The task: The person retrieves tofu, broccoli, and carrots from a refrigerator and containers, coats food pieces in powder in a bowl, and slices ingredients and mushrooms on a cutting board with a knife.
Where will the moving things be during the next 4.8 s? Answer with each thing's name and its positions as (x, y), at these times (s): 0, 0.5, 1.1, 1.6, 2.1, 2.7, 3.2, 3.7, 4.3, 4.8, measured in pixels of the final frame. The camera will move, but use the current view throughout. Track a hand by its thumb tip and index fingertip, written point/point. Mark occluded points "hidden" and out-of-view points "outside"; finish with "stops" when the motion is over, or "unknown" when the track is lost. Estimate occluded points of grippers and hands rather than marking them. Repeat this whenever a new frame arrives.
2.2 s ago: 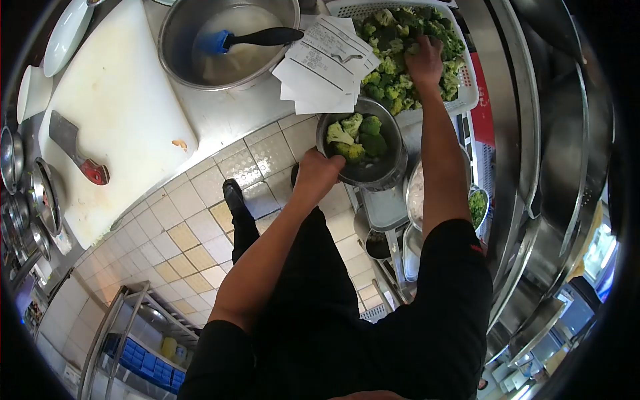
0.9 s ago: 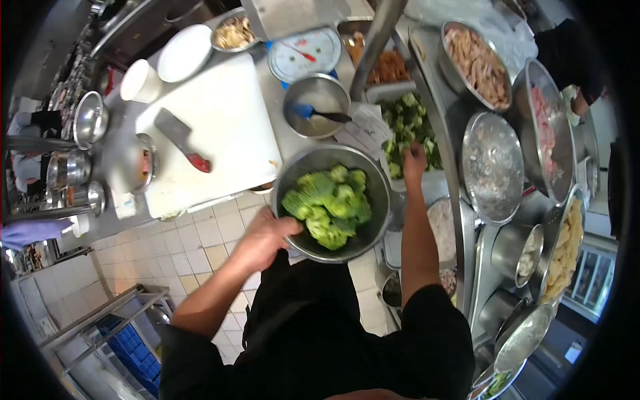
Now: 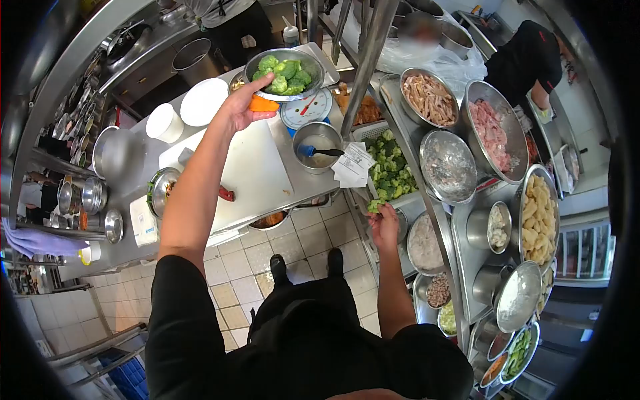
steel bowl of broccoli: (284, 74) (283, 74) (281, 72) (293, 75) (185, 113) (119, 272) (107, 259) (104, 258) (96, 260) (96, 259)
bunch of carrot slices: (264, 104) (263, 114) (252, 72) (272, 71) (155, 129) (121, 280) (108, 267) (104, 264) (91, 264) (91, 264)
broccoli floret: (377, 206) (357, 178) (373, 197) (405, 173) hidden hidden hidden hidden hidden hidden
small steel bowl of sliced meat and vegetables: (167, 192) (167, 192) (167, 192) (167, 192) (167, 192) (164, 195) (217, 145) stops
left hand: (271, 76)/(275, 86) (259, 86)/(268, 103) (252, 54)/(253, 63) (263, 84)/(258, 88) (180, 130)/(191, 133) (119, 290)/(120, 288) (108, 274)/(109, 274) (104, 273)/(106, 271) (84, 262)/(82, 261) (80, 266)/(79, 265)
right hand: (381, 207)/(382, 202) (364, 179)/(363, 174) (378, 197)/(379, 192) (397, 173)/(405, 166) (295, 227)/(297, 224) (173, 202)/(179, 199) (223, 157)/(226, 154) (138, 231)/(141, 230) (101, 264)/(104, 261) (99, 257)/(103, 258)

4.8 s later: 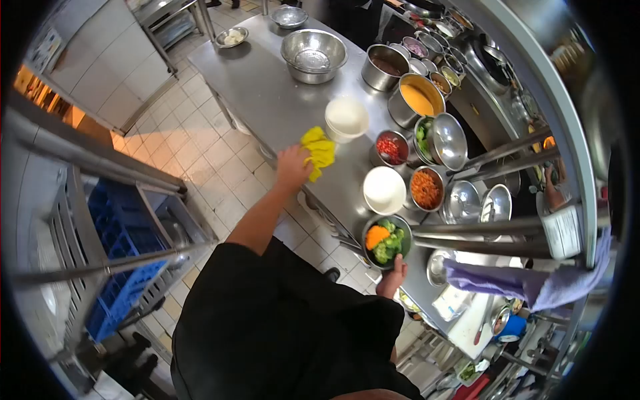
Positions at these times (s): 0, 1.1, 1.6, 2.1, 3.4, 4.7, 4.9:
yellow cloth: (318, 151) (255, 61) (259, 76) stops
left hand: (311, 161)/(307, 153) (286, 41)/(285, 50) (545, 220)/(550, 206) (436, 325)/(443, 321) (484, 326)/(487, 320) outside outside
right hand: (401, 256)/(399, 259) (387, 284)/(385, 285) (331, 328)/(342, 325) (371, 361)/(373, 359) outside outside outside

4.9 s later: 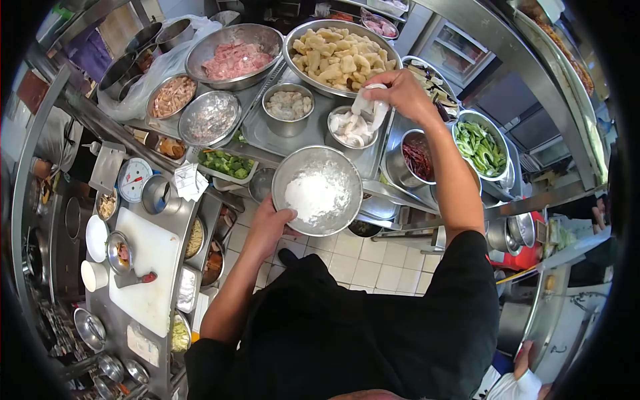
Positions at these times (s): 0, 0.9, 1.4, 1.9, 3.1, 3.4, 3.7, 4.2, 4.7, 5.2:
steel bowl of white powder: (317, 190) (290, 192) (261, 198) (249, 199) (212, 301) (210, 330) (208, 329) (207, 280) (219, 231) (222, 223)
white fish slices: (369, 104) (288, 196) (263, 203) (253, 205) hidden hidden hidden hidden hidden hidden
handful of raw shrimp: hidden (269, 109) (279, 95) (285, 105) (216, 303) (216, 334) (213, 332) hidden hidden hidden
left hand: (293, 213)/(292, 191) (274, 216)/(270, 196) (252, 222)/(250, 205) (243, 222)/(238, 203) (217, 312)/(211, 306) (218, 338)/(214, 337) (216, 339)/(211, 335) (213, 298)/(207, 289) (217, 255)/(212, 240) (220, 249)/(214, 234)
right hand: (369, 95)/(367, 88) (277, 113)/(262, 100) (280, 97)/(278, 93) (297, 101)/(290, 101) (199, 292)/(196, 287) (180, 300)/(176, 294) (180, 292)/(177, 286) (216, 300)/(210, 292) (229, 240)/(219, 235) (344, 70)/(338, 61)

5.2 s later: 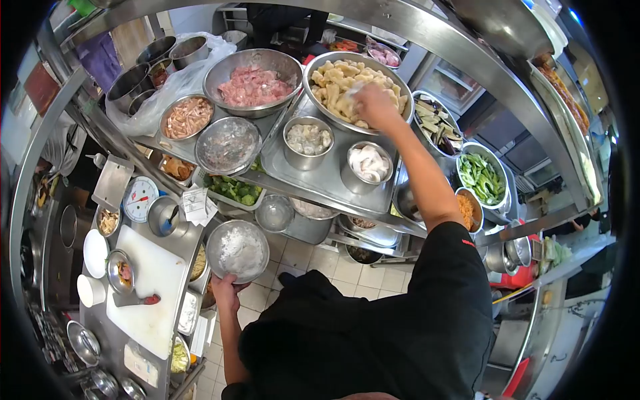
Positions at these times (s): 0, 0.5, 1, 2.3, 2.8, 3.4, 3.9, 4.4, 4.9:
steel bowl of white powder: (237, 251) (222, 276) (204, 310) hidden hidden hidden hidden hidden hidden
handful of pale fried pieces: hidden (396, 86) (213, 235) hidden hidden hidden hidden hidden hidden
left hand: (234, 277)/(226, 261) (222, 301)/(214, 288) (208, 334)/(195, 323) unknown
right hand: (363, 106)/(358, 97) (391, 84)/(391, 83) (230, 247)/(224, 233) outside outside unknown

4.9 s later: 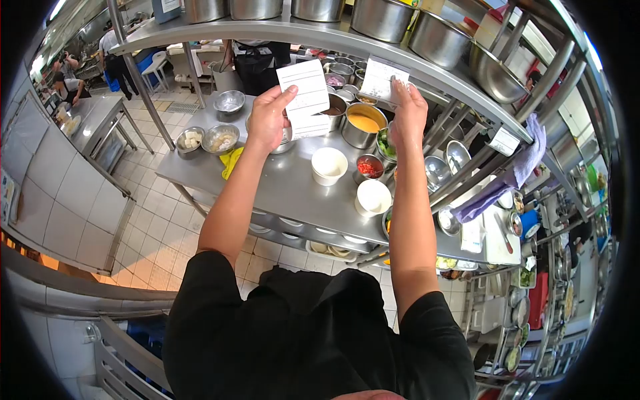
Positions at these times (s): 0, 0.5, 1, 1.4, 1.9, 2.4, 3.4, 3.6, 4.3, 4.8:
white paper order ticket: (384, 82) (384, 65) (384, 65) (384, 65) (384, 65) (384, 65) (384, 65) (384, 65) (384, 65) hidden
white paper order ticket: (303, 87) (350, 93) (392, 127) (417, 136) (437, 141) (460, 125) (467, 119) (459, 116) (473, 123) (473, 120)
white paper order ticket: (310, 125) (350, 133) (386, 171) (407, 179) (423, 184) (447, 168) (439, 152) (441, 151) (456, 154) (465, 137)
left hand: (294, 90)/(301, 88) (340, 94)/(348, 93) (386, 117)/(391, 118) (414, 125)/(417, 124) (435, 130)/(439, 130) (452, 116)/(458, 116) (463, 115)/(465, 113) (456, 110)/(456, 109) (472, 107)/(468, 111) (471, 107)/(468, 105)
right hand: (396, 84)/(392, 79) (392, 119)/(374, 111) (396, 174)/(393, 169) (417, 186)/(414, 180) (431, 192)/(429, 187) (457, 175)/(454, 173) (449, 159)/(446, 156) (452, 157)/(450, 155) (466, 162)/(462, 158) (473, 183)/(474, 177)

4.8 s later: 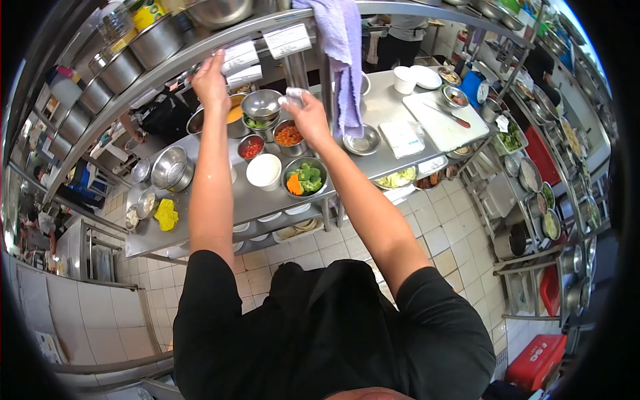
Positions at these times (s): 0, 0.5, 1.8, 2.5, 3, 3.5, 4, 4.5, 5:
left hand: (221, 53)/(224, 52) (324, 117)/(319, 112) (509, 380)/(508, 383) unknown
right hand: (283, 105)/(289, 97) (428, 225)/(428, 223) outside unknown

